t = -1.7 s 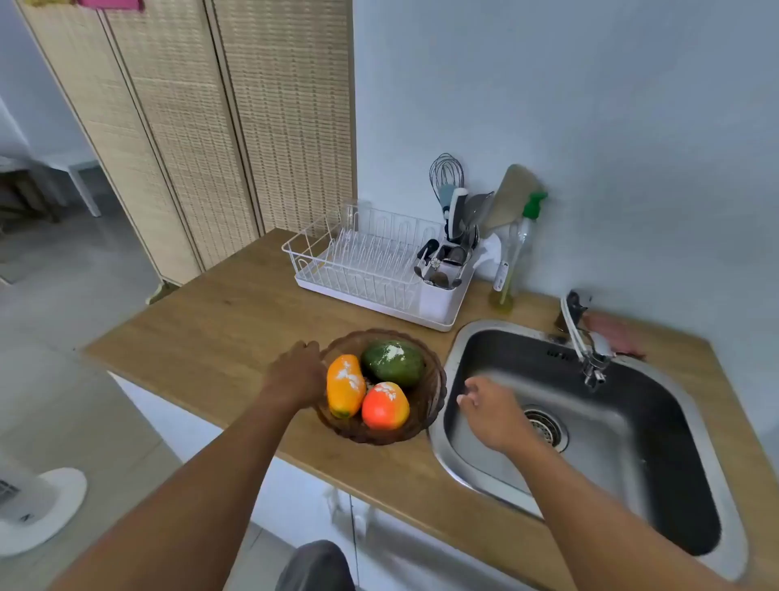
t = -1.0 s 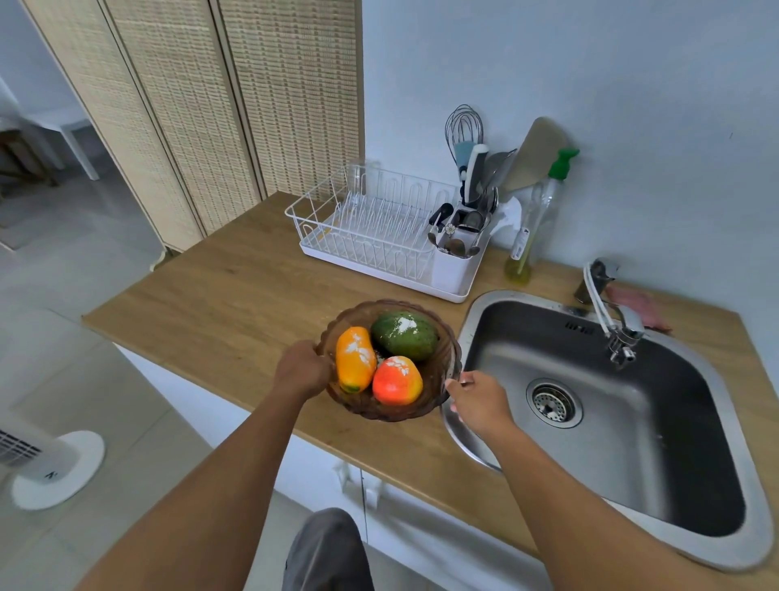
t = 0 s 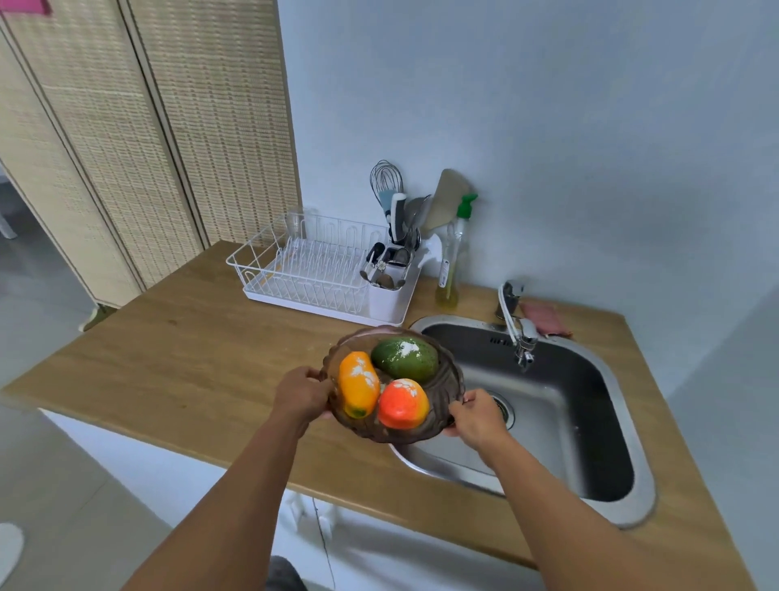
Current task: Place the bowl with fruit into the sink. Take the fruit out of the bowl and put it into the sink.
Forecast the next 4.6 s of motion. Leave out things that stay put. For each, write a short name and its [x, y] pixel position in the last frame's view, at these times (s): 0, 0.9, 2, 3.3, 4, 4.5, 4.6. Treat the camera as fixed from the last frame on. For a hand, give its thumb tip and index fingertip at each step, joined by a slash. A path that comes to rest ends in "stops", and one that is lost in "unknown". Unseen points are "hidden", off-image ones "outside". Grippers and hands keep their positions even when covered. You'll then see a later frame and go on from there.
brown scalloped glass bowl: [393, 384] [490, 406] [505, 433] [510, 420] [503, 426] stops
green avocado: [405, 358] [405, 358] [405, 358] [405, 358] [405, 358] [526, 377] [523, 379]
left hand: [332, 387]/[328, 382] [433, 402]/[427, 396] [454, 432]/[452, 423] [466, 407]/[454, 403] [463, 433]/[454, 425] [464, 439]/[454, 427] [463, 440]/[455, 427]
right hand: [452, 407]/[457, 405] [549, 434]/[552, 433] [555, 465]/[560, 465] [562, 445]/[560, 439] [546, 423]/[552, 410] [515, 430]/[525, 389] [510, 431]/[523, 390]

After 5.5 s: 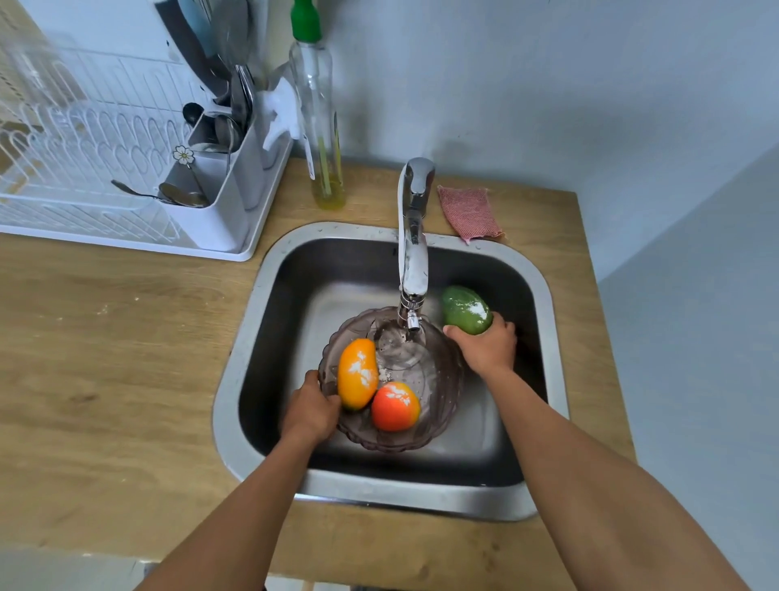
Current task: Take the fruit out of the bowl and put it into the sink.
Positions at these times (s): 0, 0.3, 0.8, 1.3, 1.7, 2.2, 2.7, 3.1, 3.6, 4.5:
brown scalloped glass bowl: [391, 379] [385, 381] [382, 382] [387, 382] [385, 382] [396, 389] [394, 387] [394, 387] [394, 391] [374, 380]
green avocado: [466, 310] [465, 319] [462, 327] stops
yellow mango: [357, 373] [357, 373] [357, 373] [350, 375] [356, 367] [343, 325] [330, 306] [330, 311] [326, 319] [326, 319]
round red-orange fruit: [394, 407] [394, 407] [394, 407] [394, 407] [394, 407] [394, 407] [394, 407] [394, 407] [405, 437] [485, 397]
left hand: [336, 395]/[325, 378] [329, 394]/[316, 377] [325, 393]/[313, 379] [350, 376]/[329, 359] [374, 385]/[336, 360] [358, 348]/[323, 322] [341, 330]/[307, 299] [333, 327]/[302, 305] [337, 406]/[336, 403] [316, 372]/[314, 372]
right hand: [445, 329]/[487, 317] [448, 338]/[491, 320] [469, 346]/[498, 317] [449, 395]/[464, 385] [443, 401]/[448, 406] [465, 393]/[465, 395] [460, 380]/[469, 364] [438, 381]/[440, 364] [395, 443]/[415, 382] [458, 392]/[506, 365]

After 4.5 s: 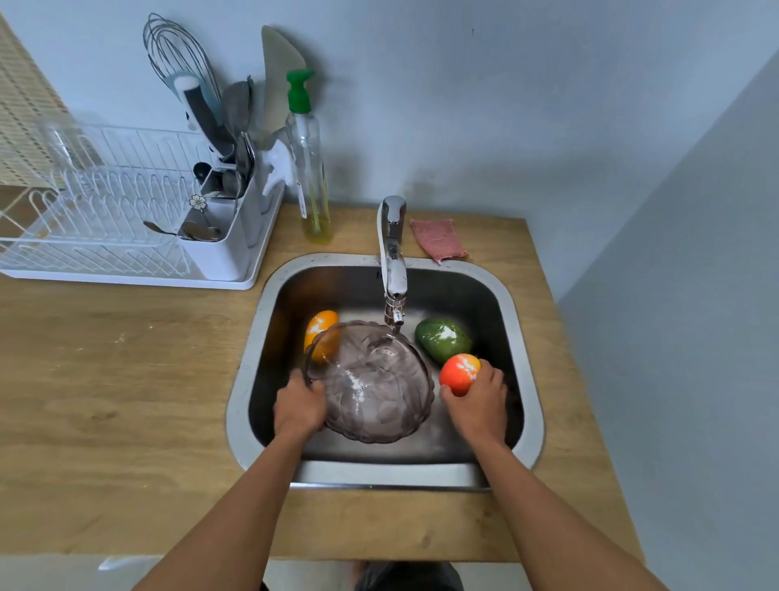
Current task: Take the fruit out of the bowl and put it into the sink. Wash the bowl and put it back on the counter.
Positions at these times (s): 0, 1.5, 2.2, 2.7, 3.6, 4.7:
brown scalloped glass bowl: [368, 381] [362, 357] [365, 362] [373, 359] [389, 367] [385, 357]
round red-orange fruit: [461, 373] [437, 429] stops
left hand: [315, 379]/[313, 382] [299, 377]/[302, 375] [303, 377]/[306, 374] [310, 379]/[316, 370] [329, 381]/[335, 368] [341, 359]/[345, 328]
right hand: [442, 388]/[481, 361] [408, 217]/[399, 223] [425, 218]/[418, 218] [370, 385]/[365, 371] [424, 354]/[425, 346] [426, 393]/[418, 380]

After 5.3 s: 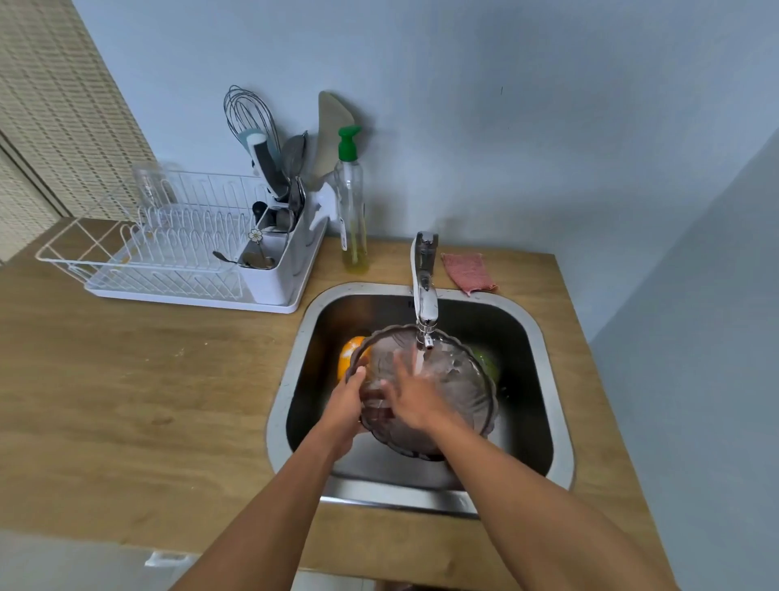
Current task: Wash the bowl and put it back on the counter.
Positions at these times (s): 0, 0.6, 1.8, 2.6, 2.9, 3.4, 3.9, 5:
brown scalloped glass bowl: [422, 391] [429, 394] [413, 387] [402, 384] [385, 369] [365, 329] [359, 316] [310, 260]
left hand: [365, 370]/[377, 370] [377, 366]/[388, 367] [356, 354]/[374, 363] [352, 343]/[366, 347] [348, 325]/[347, 316] [325, 309]/[337, 270] [313, 315]/[325, 262] [217, 243]/[224, 210]
right hand: [382, 380]/[396, 354] [425, 375]/[437, 356] [418, 426]/[426, 440] [411, 434]/[423, 458] [454, 411]/[460, 433] [472, 323]/[478, 366] [467, 349]/[470, 368] [387, 251]/[389, 234]

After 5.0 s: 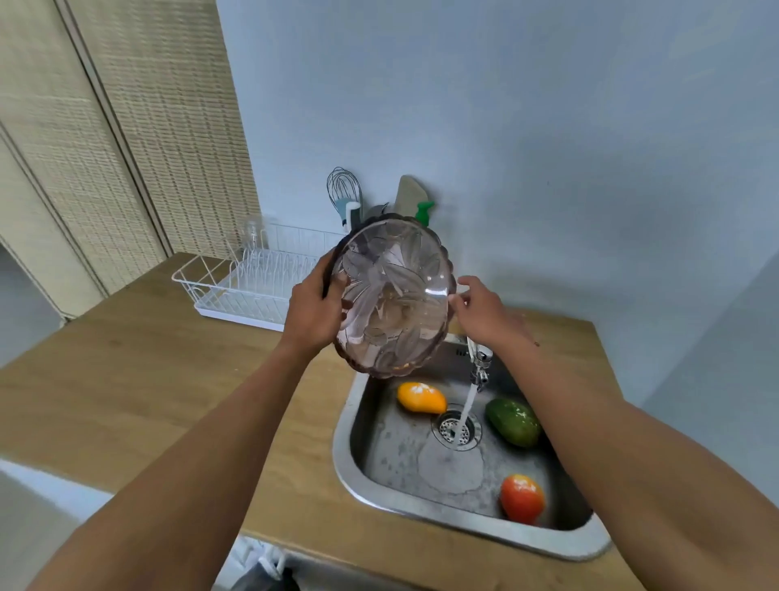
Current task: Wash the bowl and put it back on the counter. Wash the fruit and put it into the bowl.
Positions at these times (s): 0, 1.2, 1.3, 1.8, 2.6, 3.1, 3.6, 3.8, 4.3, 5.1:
brown scalloped glass bowl: [389, 296] [280, 384] [273, 391] [271, 407] [262, 409] stops
round red-orange fruit: [521, 498] [521, 498] [521, 498] [521, 498] [521, 498] [513, 495] [487, 455] [466, 430] [461, 422] [465, 403]
left hand: [338, 273]/[345, 250] [219, 402]/[221, 399] [209, 412]/[214, 405] [208, 431]/[203, 428] [417, 418]/[414, 421] [456, 473]/[451, 470] [453, 455]/[443, 447] [439, 423]/[437, 431] [452, 418]/[443, 415] [448, 380]/[466, 405]
right hand: [454, 294]/[454, 282] [350, 380]/[343, 392] [338, 389]/[330, 403] [334, 407]/[327, 404] [478, 446]/[474, 461] [518, 495]/[523, 459] [479, 451]/[490, 448] [459, 428]/[467, 417] [473, 412]/[464, 411] [475, 396]/[459, 402]

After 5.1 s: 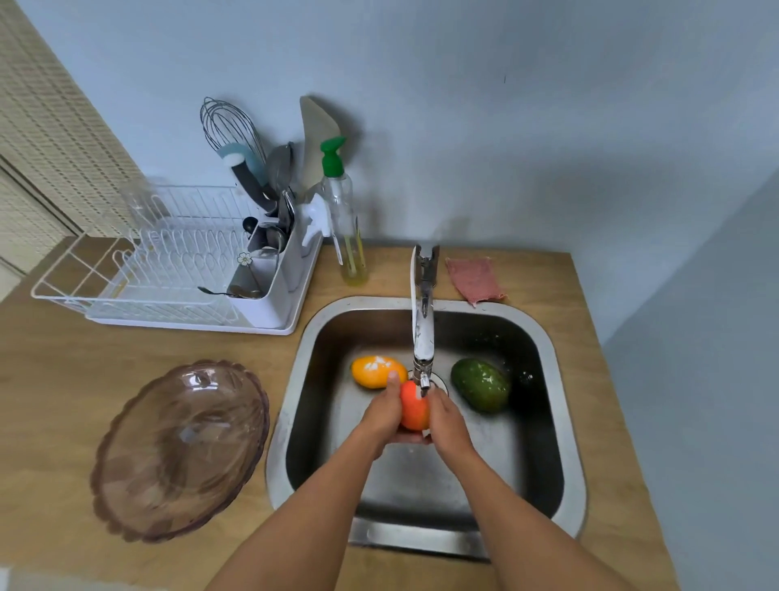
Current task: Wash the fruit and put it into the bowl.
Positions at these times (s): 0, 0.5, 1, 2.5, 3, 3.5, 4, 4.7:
round red-orange fruit: [414, 406] [411, 409] [377, 415] [358, 418] [335, 390] [302, 386] [162, 385] [96, 436]
left hand: [397, 372]/[421, 394] [411, 369]/[428, 402] [395, 373]/[406, 419] [391, 388]/[395, 381] [374, 370]/[375, 353] [336, 365]/[342, 353] [232, 364]/[240, 340] [154, 423]/[160, 408]
right hand: [430, 386]/[412, 395] [436, 390]/[420, 390] [422, 393]/[406, 399] [404, 397]/[404, 400] [402, 385]/[386, 394] [372, 350]/[371, 365] [252, 351]/[273, 345] [180, 411]/[202, 384]

